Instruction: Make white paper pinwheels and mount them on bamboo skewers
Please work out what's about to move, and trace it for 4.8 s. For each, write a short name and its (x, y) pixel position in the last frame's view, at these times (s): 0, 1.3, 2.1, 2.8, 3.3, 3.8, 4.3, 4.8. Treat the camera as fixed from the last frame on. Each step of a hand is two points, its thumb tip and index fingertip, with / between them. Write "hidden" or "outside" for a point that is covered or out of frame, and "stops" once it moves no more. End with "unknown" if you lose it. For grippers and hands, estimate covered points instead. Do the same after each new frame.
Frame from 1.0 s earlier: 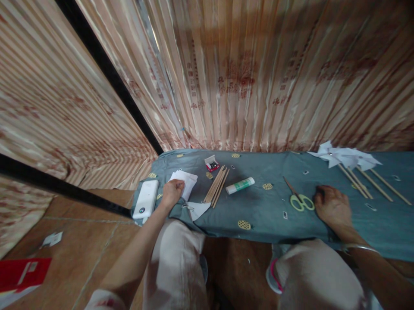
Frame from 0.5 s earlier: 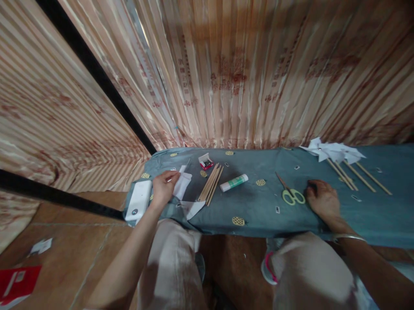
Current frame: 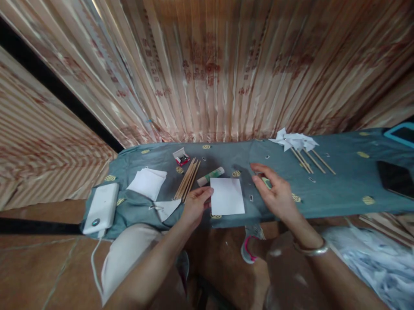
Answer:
left hand: (217, 190)/(214, 191) (218, 211)/(221, 210) (225, 226)/(229, 209) (225, 227)/(228, 208) (226, 227)/(227, 208) (213, 228)/(218, 212) (205, 234)/(212, 214) (210, 230)/(212, 208)
right hand: (253, 178)/(249, 169) (230, 197)/(229, 200) (225, 193)/(225, 195) (224, 193)/(226, 195) (224, 198)/(225, 189) (239, 198)/(239, 188) (241, 196)/(237, 191) (238, 197)/(239, 198)

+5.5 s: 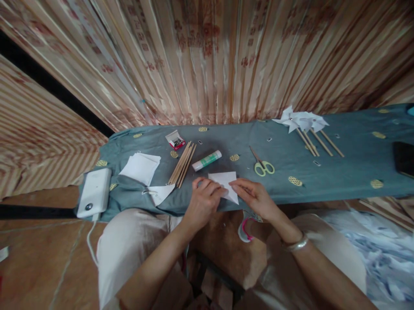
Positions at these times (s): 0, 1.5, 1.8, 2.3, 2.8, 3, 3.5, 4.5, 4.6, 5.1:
white paper square: (224, 185) (212, 185) (212, 186) (212, 185) (214, 186) (214, 187) (212, 188) (219, 179) (218, 178) (203, 184)
left hand: (221, 193)/(227, 190) (217, 208)/(220, 192) (219, 211)/(219, 192) (219, 212)/(219, 192) (215, 211)/(218, 193) (203, 215)/(209, 197) (195, 221)/(200, 202) (194, 219)/(198, 201) (192, 207)/(191, 192) (204, 189)/(200, 199)
right hand: (232, 188)/(227, 189) (218, 182)/(220, 184) (218, 182)/(220, 184) (219, 183)/(220, 184) (222, 187)/(223, 183) (230, 185)/(230, 182) (229, 183)/(227, 179) (233, 185)/(233, 187) (233, 185)/(234, 186) (219, 190)/(219, 192)

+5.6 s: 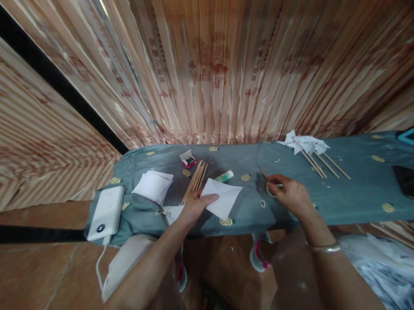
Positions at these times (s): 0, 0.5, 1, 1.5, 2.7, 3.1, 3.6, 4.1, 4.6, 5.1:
white paper square: (221, 198) (208, 184) (197, 168) (206, 170) (209, 172) (210, 173) stops
green-handled scissors: (269, 182) (268, 182) (235, 197) (230, 204) stops
left hand: (220, 197)/(216, 196) (209, 183)/(204, 183) (197, 167)/(194, 170) (204, 171)/(202, 170) (206, 173)/(205, 172) (208, 174)/(207, 172) (210, 175)/(209, 174) stops
right hand: (266, 184)/(265, 181) (273, 189)/(274, 186) (235, 199)/(226, 196) (229, 214)/(221, 204) (228, 213)/(222, 205) stops

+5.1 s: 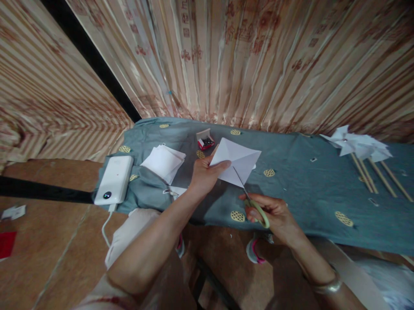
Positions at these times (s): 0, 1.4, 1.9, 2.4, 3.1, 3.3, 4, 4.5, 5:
white paper square: (235, 162) (256, 203) (260, 175) (248, 173) (229, 157) (225, 154) (232, 159) stops
green-handled scissors: (248, 198) (279, 186) (288, 176) (273, 177) (259, 195) (247, 204) stops
left hand: (232, 164)/(230, 162) (255, 201)/(248, 200) (255, 177)/(251, 172) (252, 178)/(244, 175) (234, 158)/(226, 160) (230, 156)/(223, 157) (238, 162)/(229, 163) stops
right hand: (246, 209)/(239, 198) (269, 202)/(268, 186) (270, 183)/(277, 173) (257, 182)/(261, 173) (253, 202)/(246, 194) (245, 217)/(237, 210) (247, 214)/(238, 207) stops

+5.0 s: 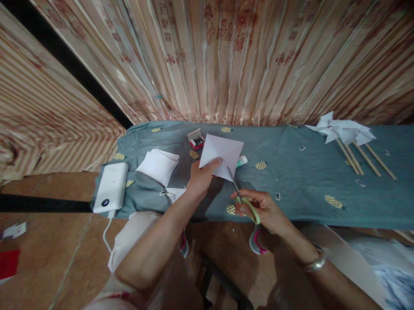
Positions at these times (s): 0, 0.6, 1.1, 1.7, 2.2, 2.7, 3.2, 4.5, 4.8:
left hand: (225, 159)/(220, 160) (225, 159)/(219, 160) (225, 159)/(219, 161) (224, 159)/(219, 160) (224, 164)/(219, 161) (224, 164)/(219, 162) (225, 164)/(220, 162) (229, 168)/(223, 167) (229, 168)/(223, 167)

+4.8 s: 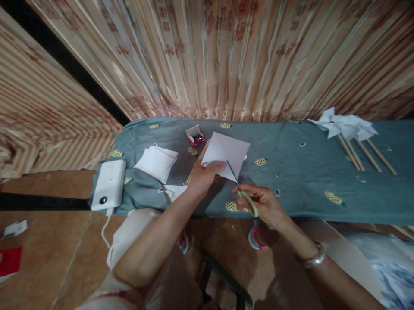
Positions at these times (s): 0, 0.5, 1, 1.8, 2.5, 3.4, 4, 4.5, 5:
white paper square: (226, 156) (226, 156) (225, 155) (214, 148) (237, 165) (251, 172) (257, 167) (245, 165) (221, 152)
green-handled scissors: (240, 188) (240, 188) (239, 188) (248, 193) (273, 157) (283, 157) (292, 155) (277, 156) (256, 164)
left hand: (228, 164)/(222, 164) (228, 165)/(222, 163) (227, 164)/(222, 162) (217, 154)/(214, 153) (235, 170)/(231, 167) (236, 179)/(232, 187) (234, 177)/(231, 180) (243, 168)/(241, 170) (217, 148)/(219, 152)
right hand: (235, 200)/(233, 194) (235, 200)/(233, 196) (233, 202)/(233, 195) (248, 205)/(243, 203) (267, 164)/(261, 160) (265, 162)/(271, 158) (274, 159)/(281, 155) (260, 159)/(266, 157) (257, 164)/(244, 167)

